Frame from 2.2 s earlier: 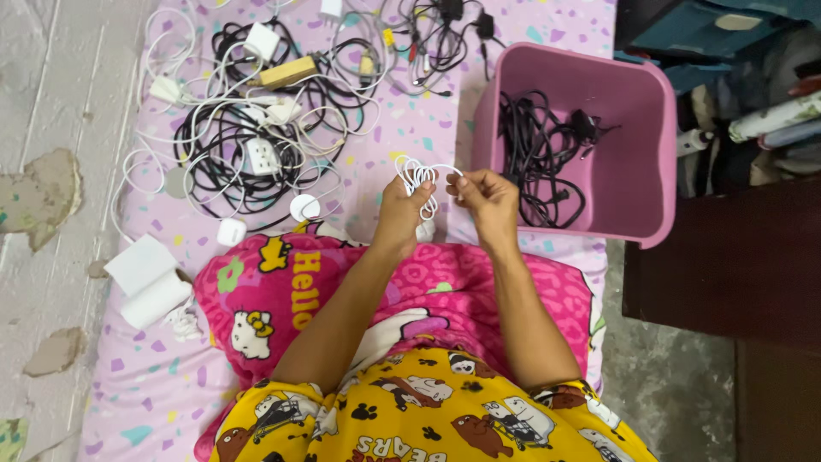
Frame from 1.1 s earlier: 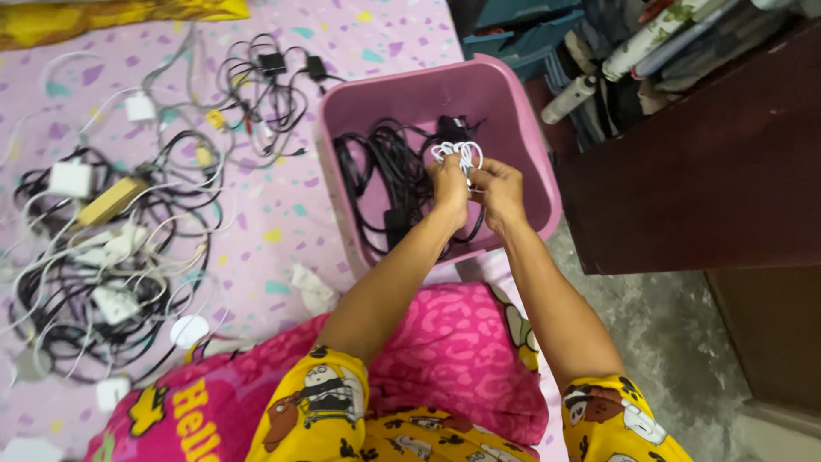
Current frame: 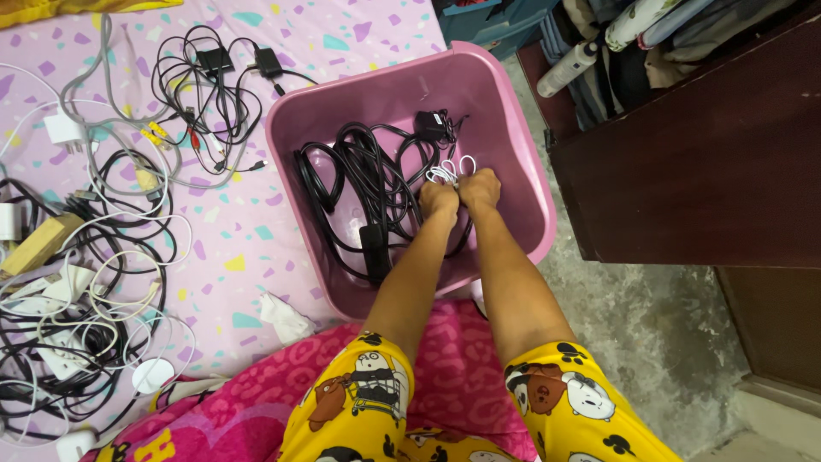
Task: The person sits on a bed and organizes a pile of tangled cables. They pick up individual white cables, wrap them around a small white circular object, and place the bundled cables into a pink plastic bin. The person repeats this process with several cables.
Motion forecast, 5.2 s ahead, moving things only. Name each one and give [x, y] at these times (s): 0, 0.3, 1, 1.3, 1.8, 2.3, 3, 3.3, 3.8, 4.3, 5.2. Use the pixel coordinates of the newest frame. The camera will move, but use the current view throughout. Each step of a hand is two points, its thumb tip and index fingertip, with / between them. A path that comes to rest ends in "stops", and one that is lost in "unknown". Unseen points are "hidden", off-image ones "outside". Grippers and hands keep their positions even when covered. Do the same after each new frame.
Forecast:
coiled white cable: [450, 172] [455, 170] [467, 170] [453, 171] [400, 225] stops
round white charging puck with cable: [153, 375] [153, 375] [153, 375] [153, 375] [153, 375] [153, 375] [153, 375] [153, 375] [149, 357] [167, 352] [145, 344]
left hand: [450, 181]/[443, 186] [443, 171]/[440, 177] [445, 156]/[444, 176] [438, 154]/[443, 163] [369, 184]/[391, 168] [160, 307]/[190, 271] [46, 409]/[62, 374] [64, 394]/[79, 364] [64, 389]/[82, 360] [84, 382]/[99, 352] [133, 400]/[120, 367]
right hand: [459, 176]/[472, 182] [458, 175]/[470, 183] [470, 185]/[476, 193] [466, 181]/[475, 192] [443, 183]/[438, 167] [262, 269]/[251, 254] [161, 339]/[155, 330] [150, 362]/[137, 336] [154, 360]/[151, 334] [170, 340]/[169, 333] [168, 320]/[168, 309]

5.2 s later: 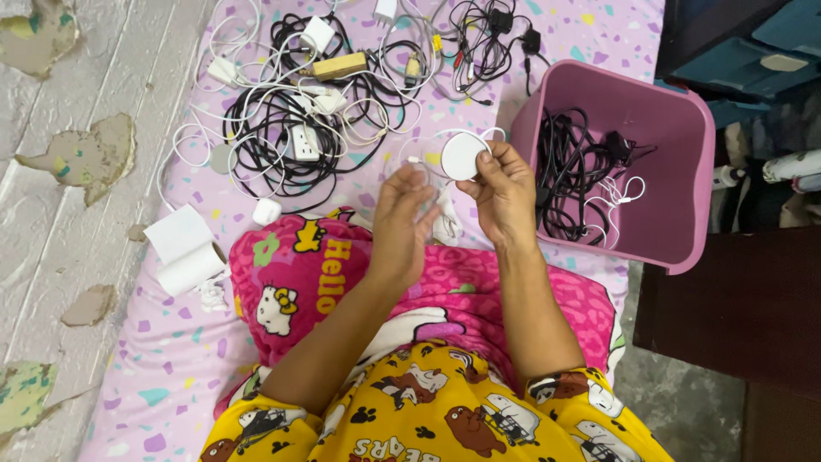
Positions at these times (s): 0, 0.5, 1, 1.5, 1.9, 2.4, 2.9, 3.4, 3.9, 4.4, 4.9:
round white charging puck with cable: [463, 157] [432, 173] [407, 149] [424, 157] [422, 200] [416, 200] [423, 193] [417, 193] [421, 194] stops
crumpled white tissue: [446, 218] [446, 218] [446, 218] [446, 218] [446, 218] [446, 218] [446, 218] [457, 202] [466, 184] [426, 181] [420, 191]
left hand: [422, 190]/[412, 169] [419, 177]/[426, 174] [390, 159]/[395, 142] [408, 155]/[410, 154] [424, 209]/[417, 184] [414, 200]/[409, 184] [419, 192]/[419, 171] [395, 180]/[410, 172] [403, 183]/[417, 166] [412, 188]/[435, 173] [388, 183]/[426, 168]
right hand: [483, 151]/[482, 146] [480, 153]/[472, 154] [561, 65]/[550, 73] [548, 59]/[546, 63] [493, 134]/[486, 143] [458, 185]/[463, 180] [434, 233]/[437, 207] [463, 216]/[461, 197] [472, 204]/[476, 182] [436, 214]/[427, 189] [427, 229]/[417, 203]

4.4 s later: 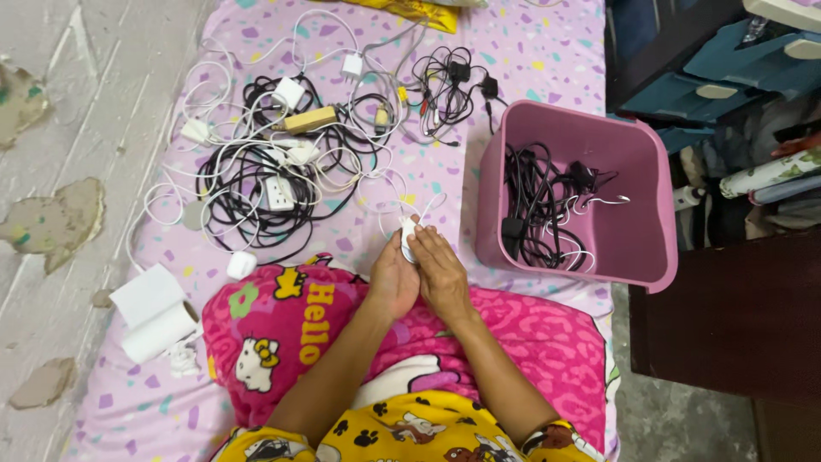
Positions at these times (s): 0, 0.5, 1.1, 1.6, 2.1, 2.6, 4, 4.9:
crumpled white tissue: [410, 227] [381, 246] [379, 261] [383, 262] [396, 276] [365, 269] [371, 266] [388, 264]
left hand: [397, 233]/[418, 217] [374, 230]/[409, 213] [356, 231]/[411, 213] [364, 235]/[424, 222] [354, 236]/[414, 219] stops
right hand: [422, 257]/[411, 235] [414, 273]/[403, 249] [438, 277]/[422, 245] [426, 265]/[415, 239] [431, 298]/[411, 264] [410, 276]/[399, 250] [415, 279]/[404, 255] [436, 284]/[418, 256]

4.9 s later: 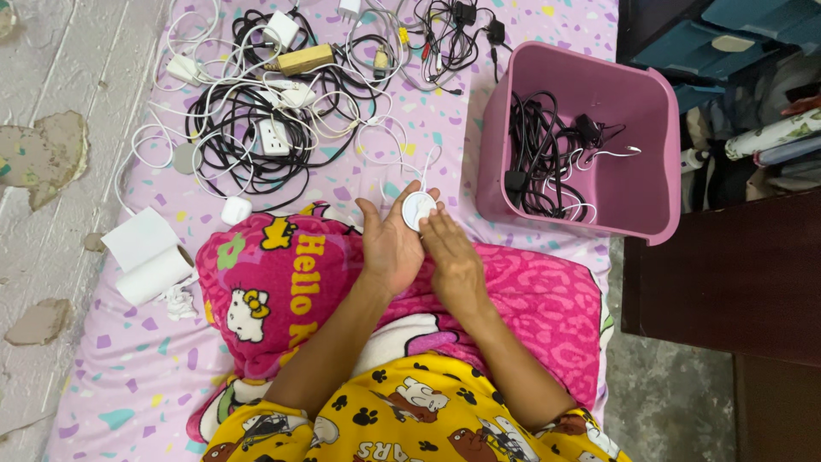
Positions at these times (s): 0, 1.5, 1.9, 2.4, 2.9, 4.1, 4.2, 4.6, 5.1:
crumpled white tissue: [427, 212] [410, 215] [411, 193] [428, 208] [406, 202] [404, 211] [402, 206] [416, 180] [434, 196]
right hand: [441, 248]/[424, 218] [428, 252]/[411, 220] [425, 227]/[414, 200] [446, 245]/[430, 213] [422, 238]/[408, 210] [425, 255]/[407, 222] [419, 243]/[405, 213] [437, 225]/[420, 187] [450, 235]/[437, 205]

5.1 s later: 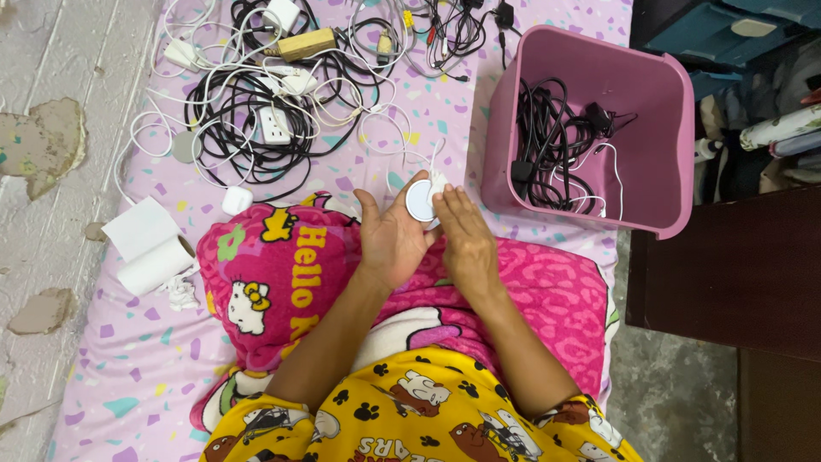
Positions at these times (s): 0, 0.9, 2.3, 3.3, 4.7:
crumpled white tissue: [437, 186] [431, 174] [424, 176] [416, 203] [415, 205]
right hand: [453, 226]/[440, 195] [446, 219]/[434, 185] [442, 217]/[427, 184] [436, 250]/[416, 215] [436, 249]/[418, 217]

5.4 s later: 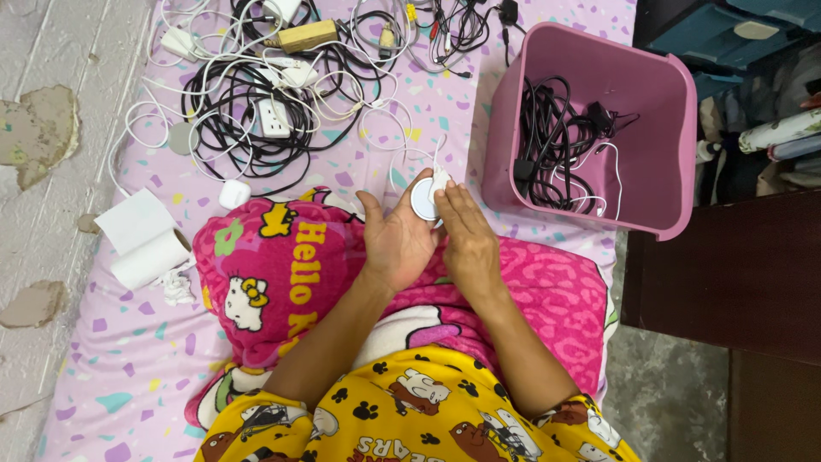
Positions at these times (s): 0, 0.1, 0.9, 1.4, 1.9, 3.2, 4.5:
round white charging puck with cable: [427, 199] [427, 198] [434, 201] [427, 200] [436, 193] [425, 220] [416, 218]
crumpled white tissue: [440, 181] [439, 185] [450, 175] [428, 182] [445, 175] [489, 208] [412, 197]
left hand: [357, 189]/[433, 170] [356, 189]/[431, 169] [366, 192]/[437, 173] [367, 196]/[436, 175] [362, 201]/[435, 176] [377, 190]/[430, 179] [384, 189]/[438, 175]
right hand: [457, 230]/[442, 192] [457, 232]/[440, 197] [470, 222]/[453, 184] [433, 225]/[428, 196] [436, 209]/[445, 184] [502, 218]/[499, 206] [423, 238]/[416, 207]

